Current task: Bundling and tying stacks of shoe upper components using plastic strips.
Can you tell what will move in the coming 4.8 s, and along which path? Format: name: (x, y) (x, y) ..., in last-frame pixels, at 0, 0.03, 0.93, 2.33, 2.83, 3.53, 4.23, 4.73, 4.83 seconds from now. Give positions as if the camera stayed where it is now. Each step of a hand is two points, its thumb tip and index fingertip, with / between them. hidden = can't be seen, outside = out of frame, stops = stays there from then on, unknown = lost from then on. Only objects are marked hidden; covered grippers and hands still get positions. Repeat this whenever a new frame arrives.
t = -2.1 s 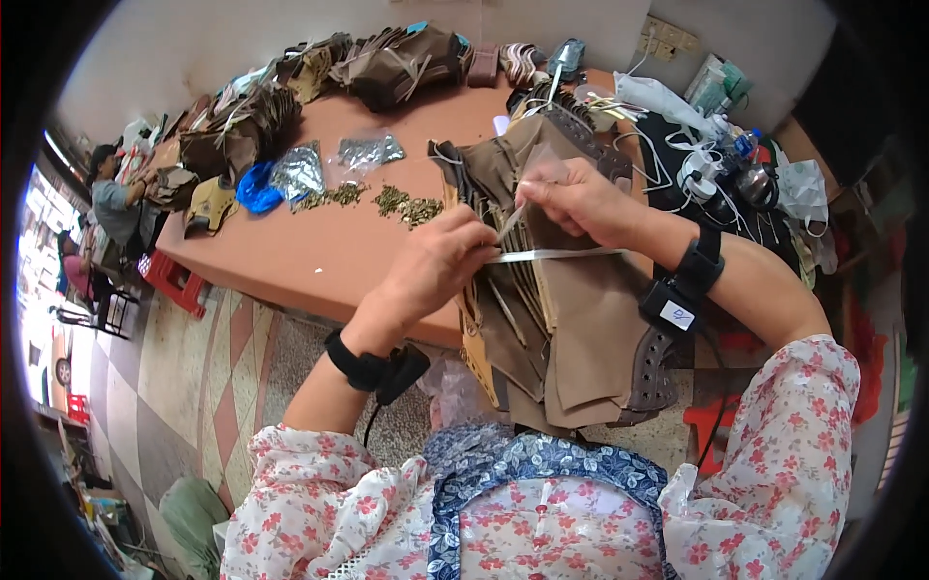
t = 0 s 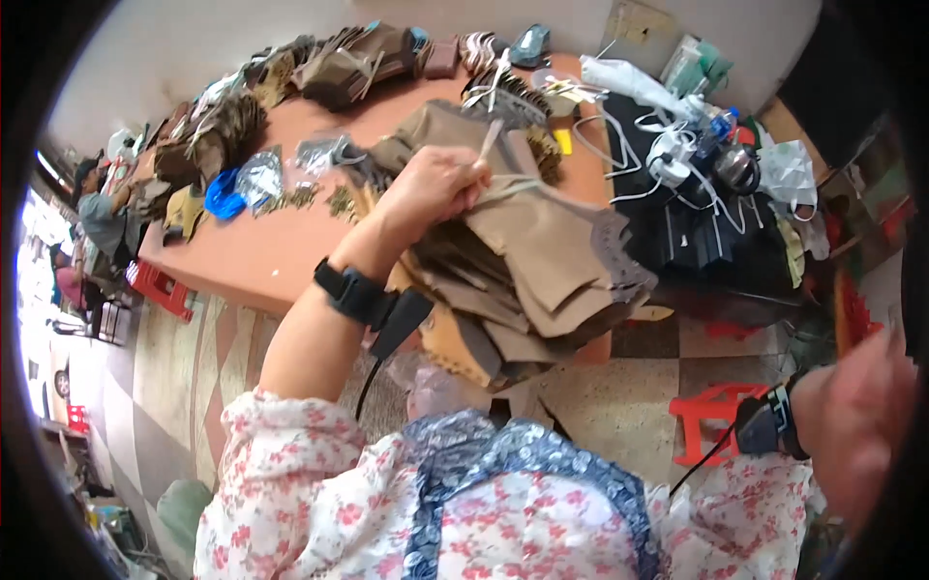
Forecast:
stack of brown shoe uppers: (501, 246) (508, 248) (461, 238) (449, 270) (449, 270) (448, 253) (437, 248) stops
translucent white plastic strip: (501, 180) (505, 183) (428, 133) (459, 260) (441, 276) (468, 269) (473, 272) (471, 265) (468, 264)
left hand: (493, 167)/(489, 190) (497, 163)/(493, 187) (417, 119)/(411, 155) (435, 116)/(460, 137) (425, 92)/(443, 106) (443, 366)/(434, 347) (457, 350)/(448, 336) (410, 343)/(420, 338) (409, 347)/(425, 333)
right hand: (836, 305)/(848, 296) (820, 306)/(833, 283) (599, 170)/(570, 172) (465, 164)/(463, 174) (433, 180)/(441, 185) (476, 123)/(487, 146) (473, 125)/(488, 146) (470, 130)/(484, 150) (468, 132)/(483, 151)

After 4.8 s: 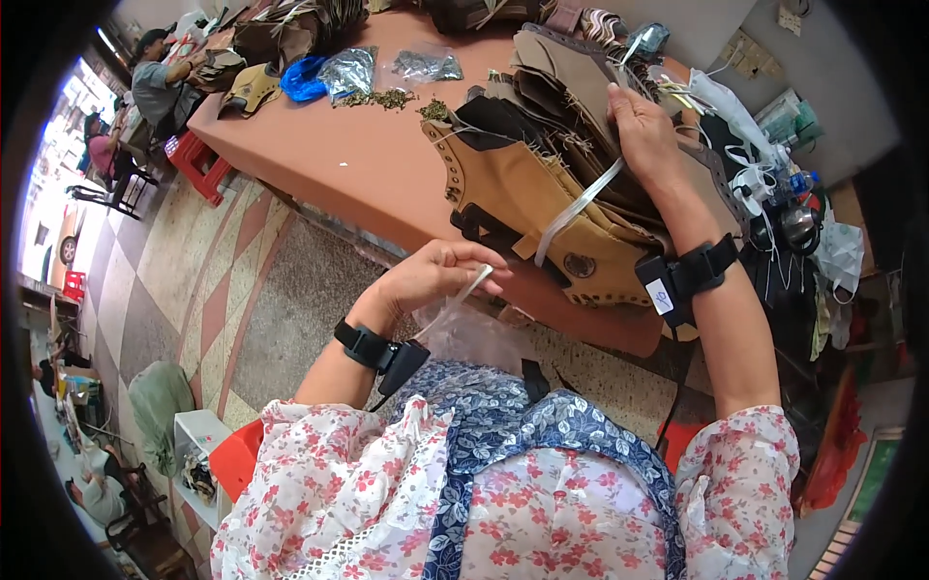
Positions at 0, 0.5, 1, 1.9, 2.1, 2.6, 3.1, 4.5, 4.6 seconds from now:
stack of brown shoe uppers: (569, 174) (567, 174) (586, 162) (571, 145) (575, 138) (589, 140) (576, 137) (593, 187) (592, 188)
translucent white plastic strip: (573, 209) (566, 216) (599, 185) (611, 193) (600, 152) (602, 117) (613, 125) (594, 156) (593, 158)
left hand: (483, 276)/(501, 266) (511, 258)/(521, 252) (577, 234)/(593, 231) (611, 194)/(614, 205) (593, 145)/(601, 163) (597, 122)/(602, 137) (594, 137)/(595, 154) (541, 118)/(553, 130) (542, 117)/(554, 127)
right hand: (613, 86)/(613, 110) (606, 86)/(612, 122) (637, 68)/(627, 124) (598, 78)/(585, 132) (624, 86)/(613, 131) (642, 88)/(620, 139) (650, 78)/(636, 130) (617, 82)/(635, 136) (614, 89)/(631, 142)

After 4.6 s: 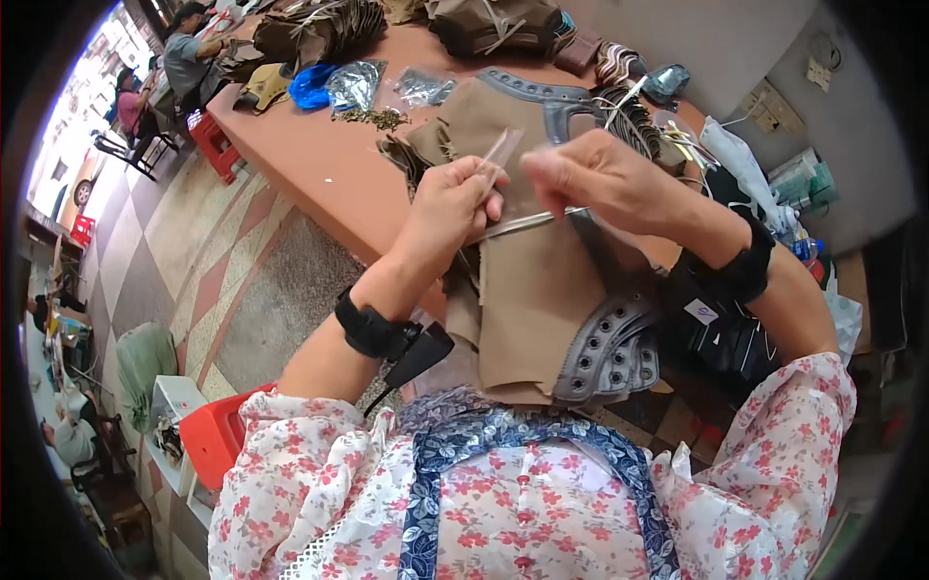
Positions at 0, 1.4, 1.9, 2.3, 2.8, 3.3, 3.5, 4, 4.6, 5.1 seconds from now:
translucent white plastic strip: (523, 222) (535, 237) (522, 237) (526, 227) (541, 218) (533, 212) (537, 214) (538, 227) (532, 209) (544, 208)
left hand: (487, 168)/(500, 180) (518, 164)/(524, 190) (506, 170)/(521, 184) (527, 192)/(519, 196) (501, 187)/(503, 187) (478, 217)/(487, 211) (491, 218)/(494, 215) (499, 198)/(506, 221) (495, 189)/(501, 189) (496, 211)/(515, 198)
right hand: (530, 153)/(557, 210) (543, 180)/(544, 168) (568, 219)/(570, 216) (566, 214)/(570, 210) (528, 176)/(509, 165) (553, 174)/(560, 167) (551, 168)/(563, 170) (533, 192)/(562, 204) (575, 179)/(593, 195) (576, 176)/(591, 192)

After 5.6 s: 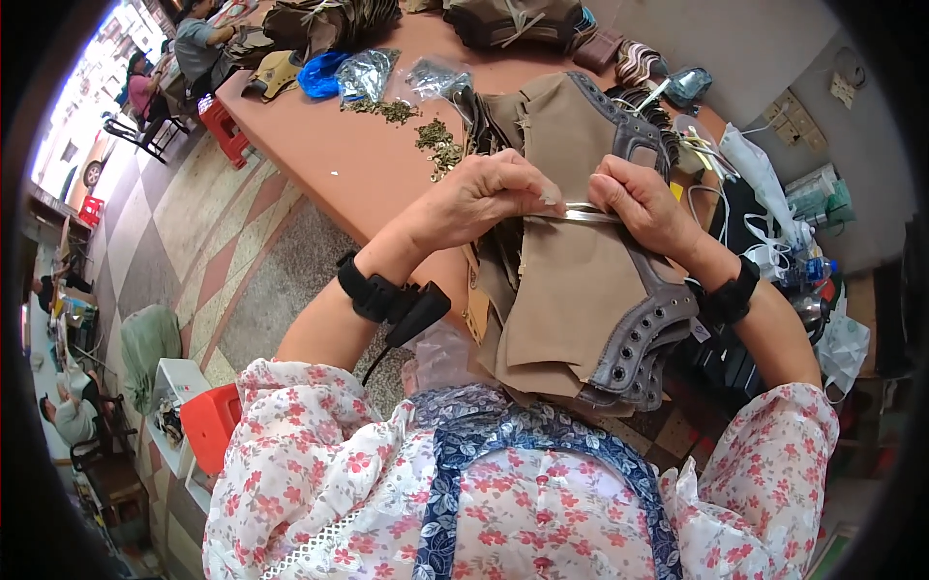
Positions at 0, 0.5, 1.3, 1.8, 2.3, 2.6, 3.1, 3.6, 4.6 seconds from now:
translucent white plastic strip: (578, 213) (572, 217) (549, 221) (570, 222) (557, 210) (548, 217) (559, 233) (528, 221) (536, 217)
left hand: (539, 203)/(549, 208) (528, 211)/(538, 209) (509, 222)/(522, 208) (533, 219)/(531, 227) (507, 205)/(509, 218) (520, 199)/(526, 214) (531, 216)/(527, 224) (527, 205)/(527, 218) (530, 198)/(519, 197)
right hand: (593, 183)/(610, 201) (585, 182)/(605, 195) (569, 196)/(594, 202) (570, 190)/(595, 194) (577, 158)/(603, 174) (482, 167)/(519, 168) (451, 132)/(485, 157) (538, 206)/(531, 188) (547, 207)/(549, 206)

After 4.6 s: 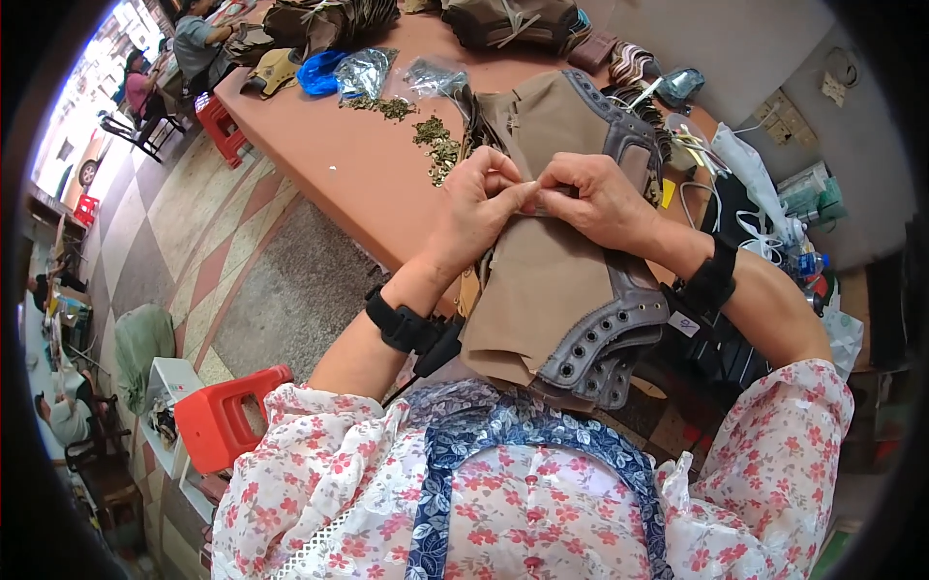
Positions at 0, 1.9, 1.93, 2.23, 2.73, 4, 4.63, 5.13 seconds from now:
left hand: (527, 187)/(517, 187) (520, 197)/(522, 191) (519, 197)/(521, 193) (518, 208)/(520, 204) (523, 197)/(524, 186) (499, 202)/(503, 195) (514, 200)/(520, 197) (506, 210)/(510, 193)
right hand: (544, 196)/(546, 195) (547, 196)/(553, 191) (546, 196)/(552, 192) (540, 200)/(546, 196) (540, 191)/(545, 186) (541, 187)/(535, 181) (554, 185)/(554, 183) (569, 181)/(566, 169)

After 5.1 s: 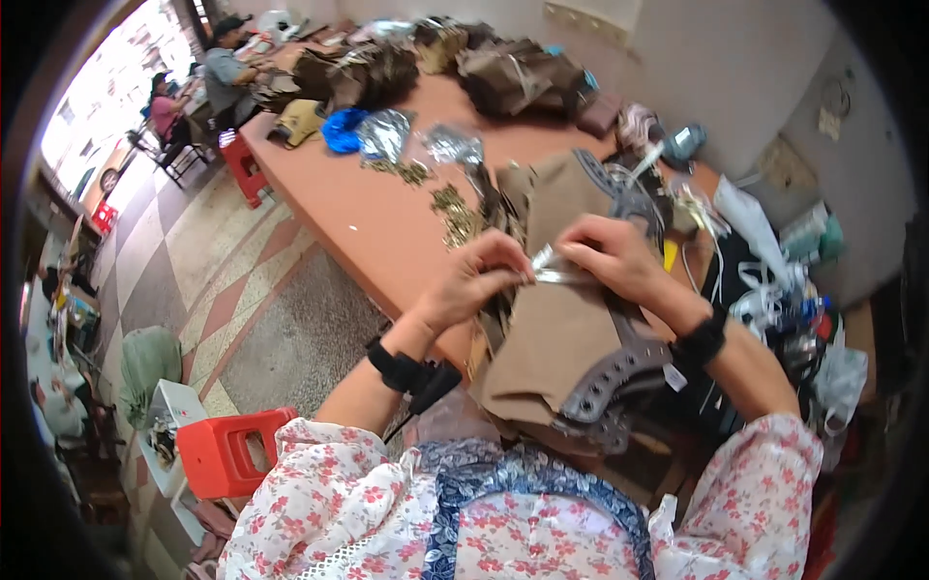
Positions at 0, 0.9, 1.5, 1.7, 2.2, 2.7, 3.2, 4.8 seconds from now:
stack of brown shoe uppers: (569, 302) (529, 317) (529, 323) (527, 326) (501, 334) (494, 327) (492, 332) (506, 313)
translucent white plastic strip: (552, 273) (513, 306) (520, 277) (516, 282) (494, 303) (487, 308) (485, 313) (507, 294)
left hand: (516, 279)/(520, 264) (426, 275)/(474, 273) (442, 287)/(476, 280) (418, 286)/(457, 290) (388, 303)/(424, 318) (381, 295)/(419, 317) (393, 300)/(416, 320) (417, 271)/(436, 287)
right hand: (575, 252)/(572, 240) (611, 281)/(595, 267) (604, 331)/(604, 279) (621, 333)/(616, 278) (601, 321)/(576, 290) (587, 326)/(584, 296) (594, 318)/(591, 297) (598, 299)/(592, 274)

